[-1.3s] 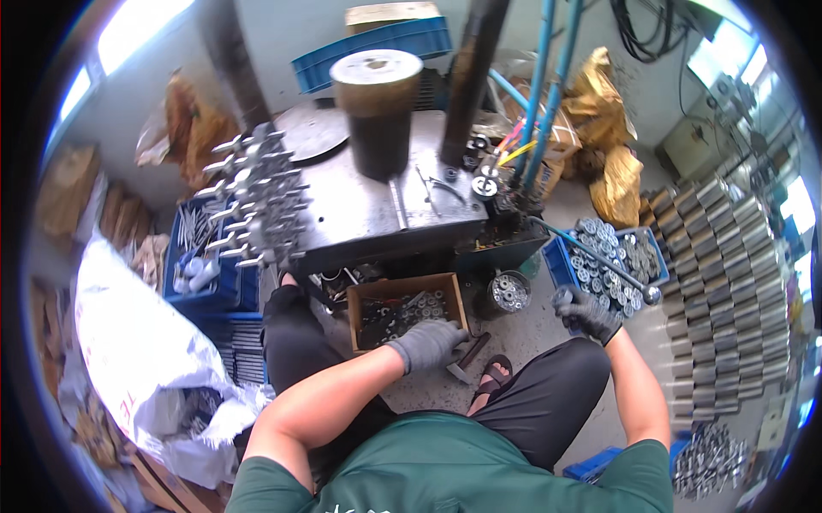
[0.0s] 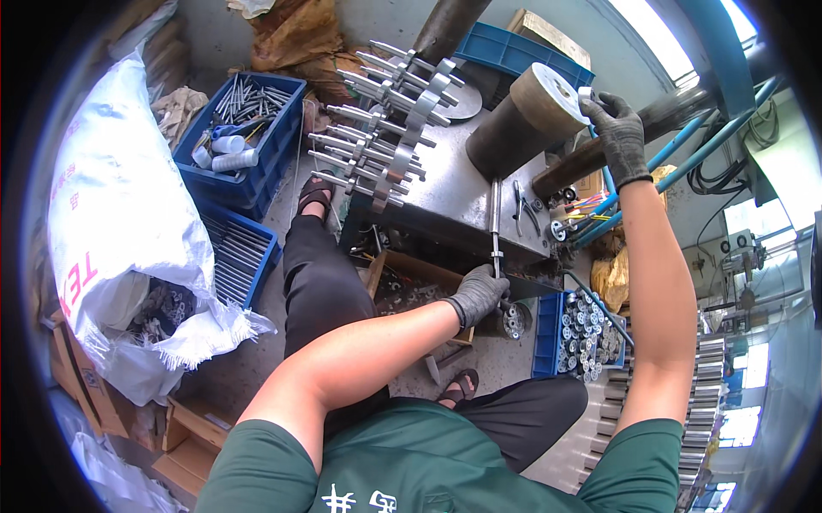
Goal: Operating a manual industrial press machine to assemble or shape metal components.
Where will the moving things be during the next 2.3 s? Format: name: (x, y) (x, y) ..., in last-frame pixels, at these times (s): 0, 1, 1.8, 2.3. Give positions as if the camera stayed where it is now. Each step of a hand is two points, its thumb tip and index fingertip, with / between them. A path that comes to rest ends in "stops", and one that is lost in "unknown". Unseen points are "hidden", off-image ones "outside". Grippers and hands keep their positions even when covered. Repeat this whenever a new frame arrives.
steel shaft with collar: (496, 231) (488, 229) (489, 43) outside
small round perforated metal disc: (586, 96) (567, 88) stops
press lever with ball knob: (601, 308) (601, 308) (625, 280) (615, 265)
left hand: (506, 281)/(506, 281) (497, 256)/(495, 256) (563, 116)/(561, 75) (555, 44)/(557, 28)
right hand: (583, 100)/(595, 98) (629, 292)/(634, 275) (682, 248)/(688, 246) (673, 231)/(671, 233)

